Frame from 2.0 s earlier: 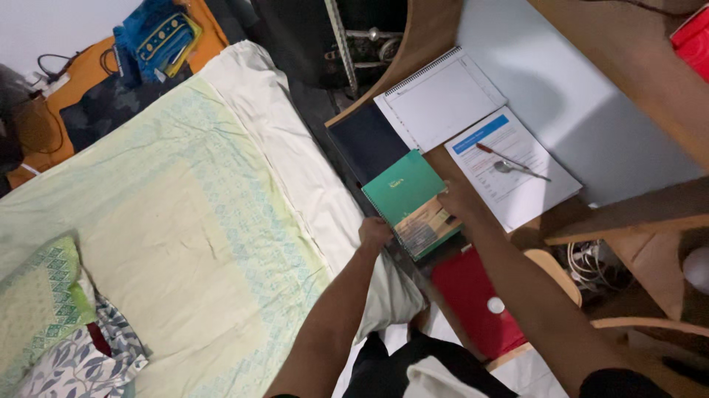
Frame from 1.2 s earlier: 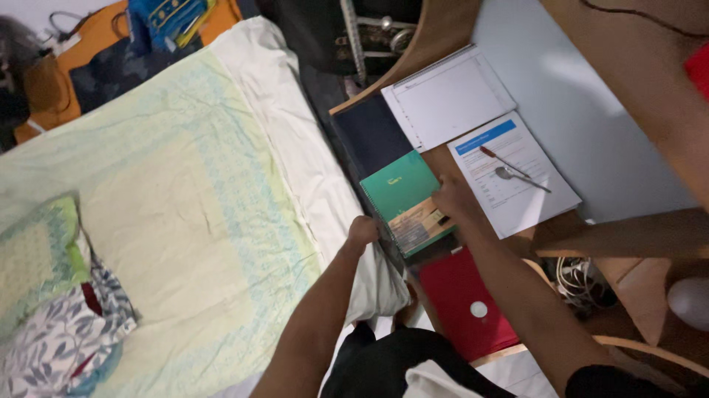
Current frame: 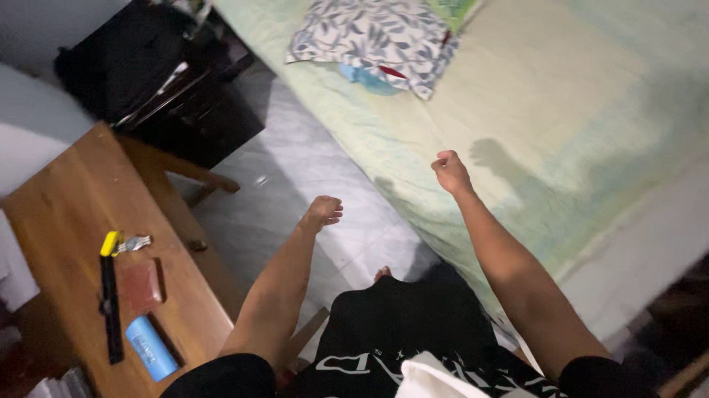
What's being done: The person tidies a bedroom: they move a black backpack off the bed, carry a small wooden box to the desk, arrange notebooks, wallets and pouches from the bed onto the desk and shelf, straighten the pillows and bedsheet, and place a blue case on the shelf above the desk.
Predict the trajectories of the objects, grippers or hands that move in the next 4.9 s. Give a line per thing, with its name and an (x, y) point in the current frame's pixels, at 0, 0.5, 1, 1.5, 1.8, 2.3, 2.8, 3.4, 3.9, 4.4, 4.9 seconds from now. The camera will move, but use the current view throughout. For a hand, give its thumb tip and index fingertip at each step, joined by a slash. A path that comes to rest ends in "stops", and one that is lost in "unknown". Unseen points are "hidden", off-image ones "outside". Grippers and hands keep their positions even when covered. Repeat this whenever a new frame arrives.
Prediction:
white pillow with leaf print: (374, 40) (374, 40) (374, 40) (382, 63) (378, 73) (369, 81) (359, 94) (315, 18) outside outside outside
green patterned pillow: (456, 11) (456, 11) (456, 11) (456, 11) (456, 11) (456, 11) (456, 11) (456, 11) (456, 11) (456, 11) outside
left hand: (346, 195)/(347, 197) (338, 102)/(342, 103) (320, 42)/(326, 46) outside outside (411, 9)/outside outside/(368, 8) outside outside outside outside
right hand: (426, 152)/(435, 142) (348, 87)/(352, 90) (342, 42)/(347, 46) (351, 56)/(355, 66) (389, 75)/(383, 77) unknown

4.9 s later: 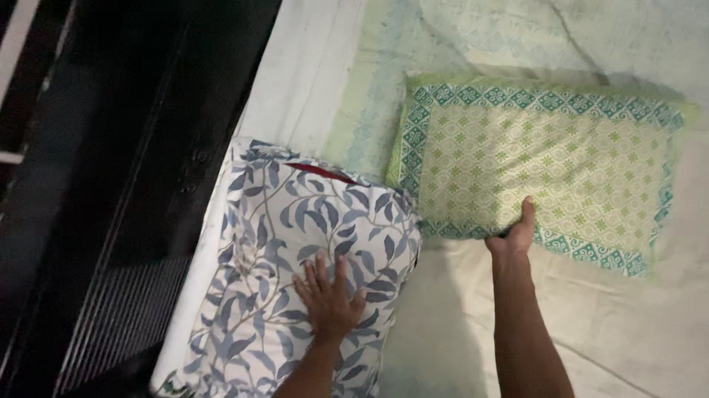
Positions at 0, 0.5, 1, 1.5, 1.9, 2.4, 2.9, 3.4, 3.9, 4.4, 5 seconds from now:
green patterned pillow: (537, 171) (477, 102) (384, 87) (365, 102) (385, 157) (385, 157) (385, 157) hidden hidden hidden hidden
left hand: (363, 288)/(339, 257) (364, 286)/(339, 254) (360, 285)/(335, 254) (363, 284)/(340, 252) (356, 292)/(339, 255) outside outside outside outside outside outside
right hand: (532, 194)/(514, 176) (561, 76)/(530, 64) (421, 94)/(430, 110) (384, 187)/(418, 157) (374, 318)/(397, 280) outside outside outside outside outside outside

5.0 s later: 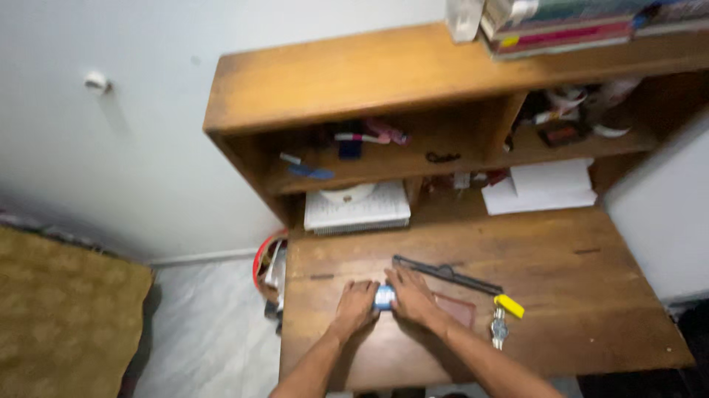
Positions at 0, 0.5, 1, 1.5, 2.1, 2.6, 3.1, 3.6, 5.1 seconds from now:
blue glasses case: (383, 297) (344, 175) (346, 150) (344, 158) (346, 158) (343, 159) (360, 133) (343, 63) hidden
left hand: (376, 311)/(378, 286) (333, 200)/(325, 162) (336, 154)/(337, 136) (338, 171)/(335, 150) (343, 184)/(331, 156) (326, 172)/(332, 146) (330, 155)/(337, 123) (326, 81)/(331, 42) (414, 281)/(422, 260)
right hand: (392, 302)/(388, 270) (367, 192)/(366, 153) (365, 159)/(361, 137) (366, 177)/(364, 150) (434, 272)/(437, 245) (428, 238)/(425, 217) (373, 145)/(369, 109) (349, 73)/(350, 49) (458, 287)/(458, 269)

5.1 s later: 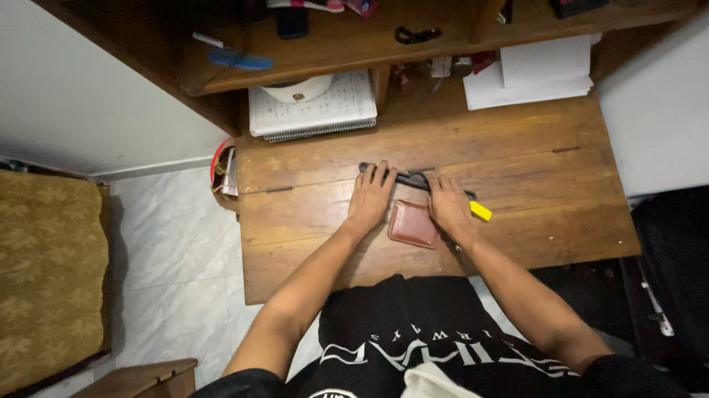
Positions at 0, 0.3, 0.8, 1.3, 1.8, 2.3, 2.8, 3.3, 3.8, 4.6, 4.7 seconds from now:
long black stick-like tool: (415, 180) (408, 177) outside outside outside hidden hidden hidden outside stops
brown leather wallet: (413, 224) (413, 224) (413, 224) (413, 224) (413, 224) (413, 224) (414, 224) (408, 220) (376, 80) outside outside
left hand: (382, 193)/(392, 170) (380, 183)/(385, 169) (226, 5)/outside outside outside (340, 120)/(338, 110) (397, 213)/(392, 188) (405, 225)/(398, 207) (366, 97)/(360, 70) outside outside
right hand: (429, 197)/(431, 177) (427, 186)/(423, 176) outside outside outside (426, 104)/(420, 94) (422, 212)/(425, 188) (407, 234)/(411, 211) (393, 97)/(380, 68) outside outside

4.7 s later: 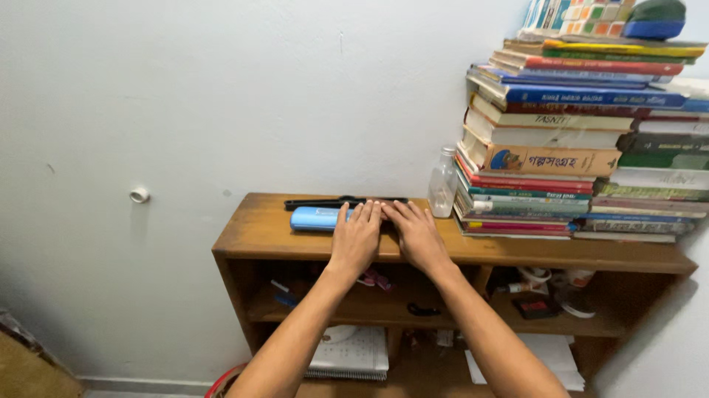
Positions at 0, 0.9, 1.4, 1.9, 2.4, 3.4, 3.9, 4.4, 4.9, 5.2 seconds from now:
yellow stapler: hidden hidden outside outside (421, 288) (256, 210) (250, 207) stops
left hand: (374, 224)/(376, 201) outside outside outside (409, 316)/(404, 276) (244, 236)/(235, 215) (376, 394)/(372, 362) outside outside outside
right hand: (399, 228)/(386, 204) outside outside outside (413, 293)/(416, 274) (258, 219)/(255, 199) (399, 383)/(400, 360) outside outside outside

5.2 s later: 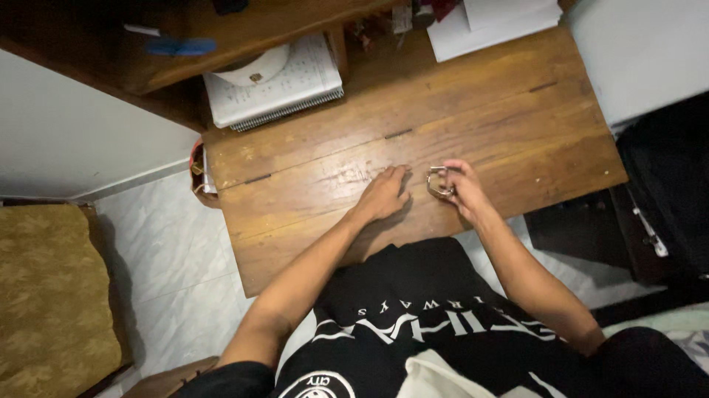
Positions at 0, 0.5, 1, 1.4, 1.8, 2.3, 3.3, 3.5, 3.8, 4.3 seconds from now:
silver wristwatch: (440, 181) (382, 1) outside outside outside hidden hidden hidden hidden hidden
left hand: (409, 193)/(407, 168) (378, 96)/(379, 77) (379, 112)/(379, 97) (374, 123)/(370, 110) (338, 146)/(333, 131) (248, 271)/(244, 263) outside outside outside outside
right hand: (445, 180)/(444, 162) outside outside outside outside outside outside outside outside outside

